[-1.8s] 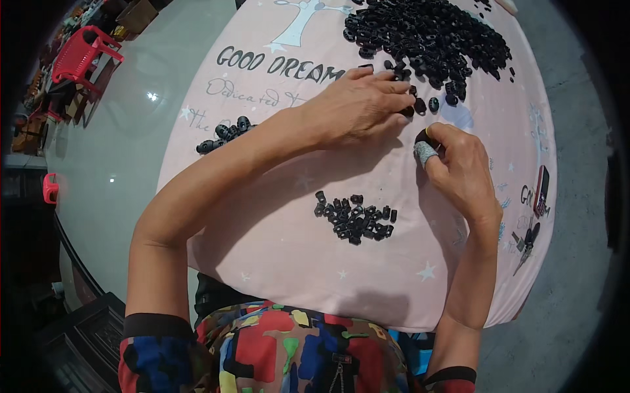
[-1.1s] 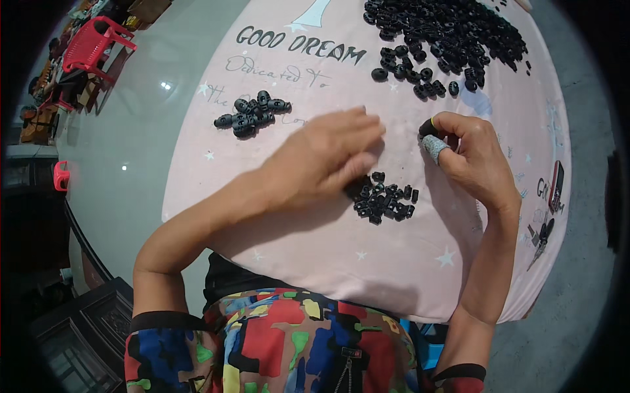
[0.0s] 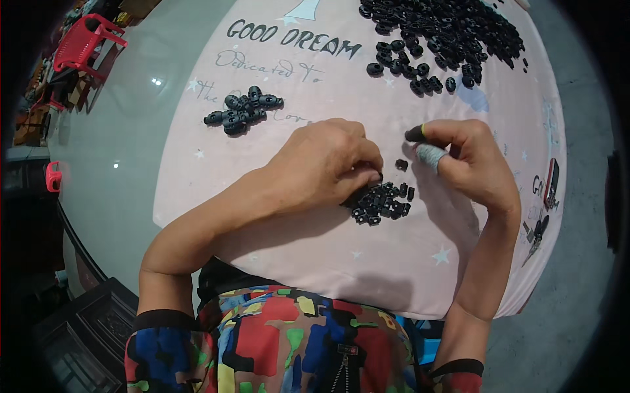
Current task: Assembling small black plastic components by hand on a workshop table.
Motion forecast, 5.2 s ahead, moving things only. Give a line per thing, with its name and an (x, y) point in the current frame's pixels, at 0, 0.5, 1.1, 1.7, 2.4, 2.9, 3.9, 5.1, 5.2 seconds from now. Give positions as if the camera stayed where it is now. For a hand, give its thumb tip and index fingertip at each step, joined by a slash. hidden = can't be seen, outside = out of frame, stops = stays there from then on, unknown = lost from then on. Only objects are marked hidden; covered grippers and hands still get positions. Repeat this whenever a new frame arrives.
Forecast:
black oval cord lock shell: (374, 70) (374, 70) (374, 70) (376, 84) (394, 110) (392, 113) (381, 103) (416, 174) (419, 181)
left hand: (367, 175)/(375, 167) (388, 185)/(396, 176) (385, 157)/(391, 155) (371, 89)/(370, 75) (388, 113)/(399, 112) (392, 119)/(401, 114) (383, 108)/(389, 109) (405, 182)/(416, 169) (408, 191)/(419, 176)
right hand: (436, 155)/(424, 147) (509, 154)/(502, 148) (484, 141)/(480, 129) (431, 136)/(431, 128) (425, 115)/(422, 97) (416, 122)/(412, 102) (403, 185)/(389, 168) (410, 135)/(414, 113) (412, 136)/(415, 112)

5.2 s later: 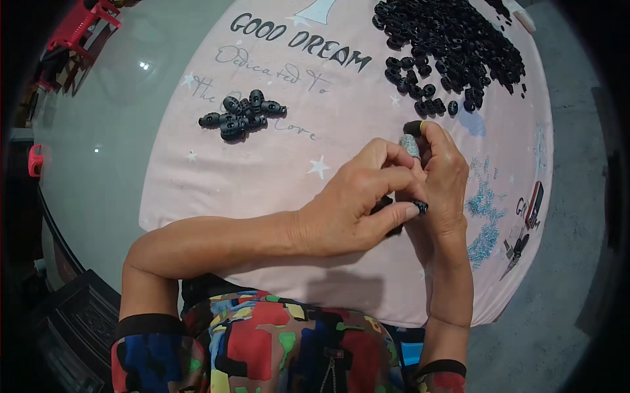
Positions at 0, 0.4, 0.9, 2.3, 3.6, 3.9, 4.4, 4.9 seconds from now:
black oval cord lock shell: (420, 207) (420, 229) (416, 246) (398, 137) (398, 158) (395, 159) (394, 154) (401, 148)
small black plastic plunger: hidden hidden hidden (408, 136) (405, 158) (402, 158) (400, 154) hidden
left hand: (406, 214)/(418, 201) (406, 235)/(420, 223) (402, 249)/(416, 235) (395, 142)/(402, 138) (392, 163)/(397, 161) (387, 164)/(392, 161) (388, 160)/(396, 157) (397, 152)/(401, 153)
right hand: (410, 155)/(417, 132) (412, 155)/(415, 132) (413, 150)/(417, 133) (414, 151)/(414, 133) (411, 165)/(411, 151) (406, 167)/(405, 156) (408, 164)/(405, 149) (421, 170)/(415, 144)

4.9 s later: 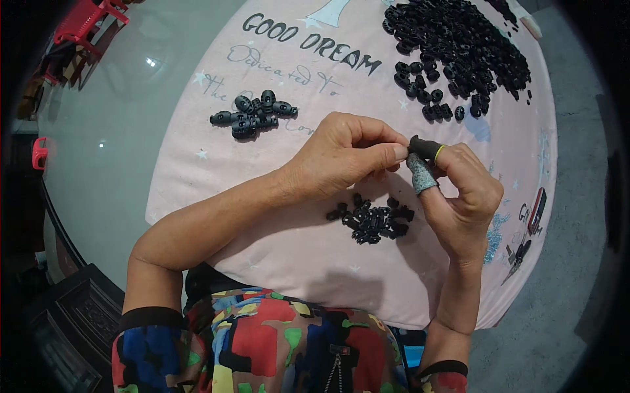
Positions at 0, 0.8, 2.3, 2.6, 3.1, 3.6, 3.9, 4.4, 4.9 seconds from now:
black oval cord lock shell: (408, 150) hidden hidden (304, 87) hidden hidden hidden hidden hidden
small black plastic plunger: hidden hidden hidden hidden hidden (397, 160) (393, 153) (386, 143) (387, 143)
left hand: (404, 154)/(407, 155) (401, 146)/(409, 150) (402, 139)/(397, 152) (298, 95)/(294, 80) (266, 120)/(261, 80) (316, 134)/(328, 94) (386, 159)/(409, 146) (387, 152)/(392, 143) (385, 145)/(397, 139)
right hand: (426, 172)/(421, 147) (409, 171)/(412, 131) (412, 165)/(417, 132) (437, 166)/(439, 172) (409, 183)/(406, 171) (477, 177)/(471, 170) (490, 183)/(486, 178) (488, 162)/(484, 150) (477, 167)/(472, 153)

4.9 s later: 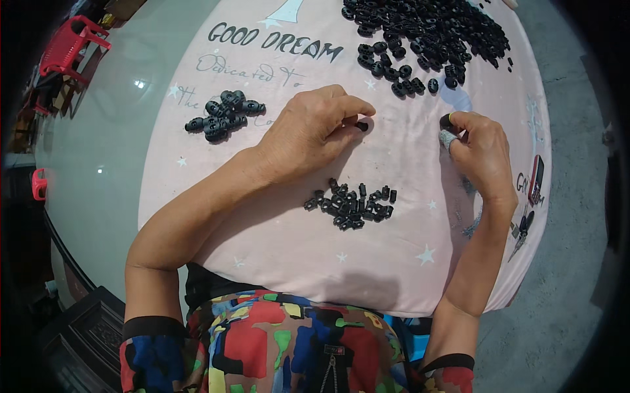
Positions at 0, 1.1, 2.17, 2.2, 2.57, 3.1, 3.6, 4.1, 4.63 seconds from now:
black oval cord lock shell: (399, 89) (404, 86) (365, 115) (367, 117) (369, 117) (372, 119) (373, 115) (363, 104) (369, 116)
small black plastic plunger: (361, 126) (359, 136) hidden hidden hidden hidden hidden hidden (398, 117)
left hand: (357, 127)/(369, 120) (397, 94)/(402, 77) (350, 100)/(370, 108) (350, 101)/(371, 109) (355, 105)/(374, 110) (354, 113)/(374, 112) (354, 110)/(373, 110) (344, 96)/(369, 101) (362, 116)/(375, 113)
right hand: (461, 138)/(454, 126) (433, 131)/(430, 124) (392, 127)/(391, 110) (392, 126)/(392, 110) (393, 128)/(396, 109) (392, 130)/(394, 111) (397, 129)/(391, 104) (379, 148)/(374, 132) (401, 122)/(397, 103)

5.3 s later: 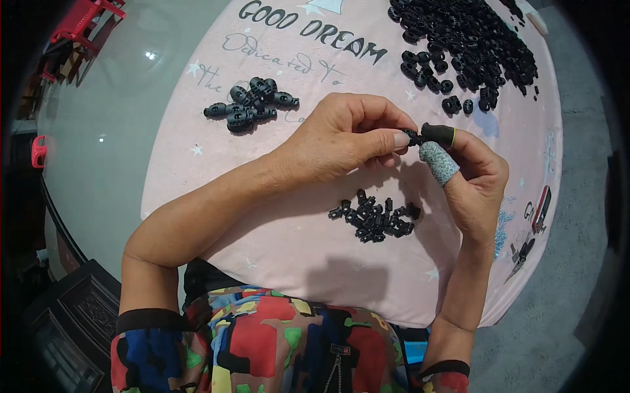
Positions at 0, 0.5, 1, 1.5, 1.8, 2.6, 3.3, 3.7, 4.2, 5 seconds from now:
black oval cord lock shell: (409, 138) (410, 143) (407, 148) (413, 140) (413, 139) (420, 141) (421, 142) (421, 143) (417, 148) (382, 92)
left hand: (410, 142)/(416, 139) (410, 147)/(416, 140) (404, 155)/(410, 147) (412, 145)/(419, 140) (412, 143)/(418, 142) (414, 146)/(418, 145) (416, 139)/(420, 150) (412, 141)/(418, 168) (404, 142)/(395, 177) (370, 101)/(359, 95)
right hand: (429, 150)/(426, 132) (428, 151)/(425, 135) (425, 162)/(423, 143) (432, 154)/(434, 133) (433, 159)/(432, 132) (424, 169)/(431, 128) (417, 168)/(425, 126) (426, 160)/(435, 121) (417, 159)/(424, 128) (430, 155)/(438, 153)

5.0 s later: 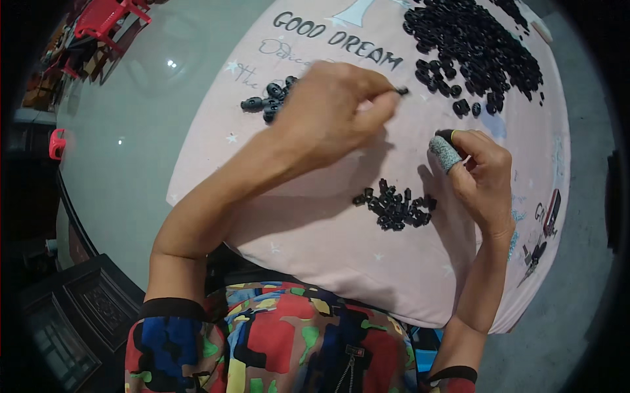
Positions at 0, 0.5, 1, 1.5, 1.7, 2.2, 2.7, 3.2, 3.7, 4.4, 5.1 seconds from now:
black oval cord lock shell: (458, 109) (458, 109) (458, 109) (458, 109) (458, 109) (458, 109) (458, 109) (458, 109) (458, 109) (441, 116) (419, 124)
left hand: (391, 99)/(381, 96) (295, 100)/(290, 78) (304, 95)/(299, 55) (419, 162)/(426, 156) (414, 163)/(418, 157) (441, 148)/(445, 139) (457, 143)/(450, 150) (454, 127)/(440, 144) (449, 122)/(437, 132) (459, 111)/(460, 102) (419, 113)/(420, 123)
right hand: (444, 149)/(451, 148) (430, 184)/(425, 171) (502, 160)/(500, 150) (498, 151)/(496, 140) (488, 158)/(483, 154) (484, 160)/(472, 149) (469, 154)/(466, 146) (497, 162)/(491, 153) (472, 132)/(466, 120) (484, 129)/(479, 116) (442, 140)/(438, 128)

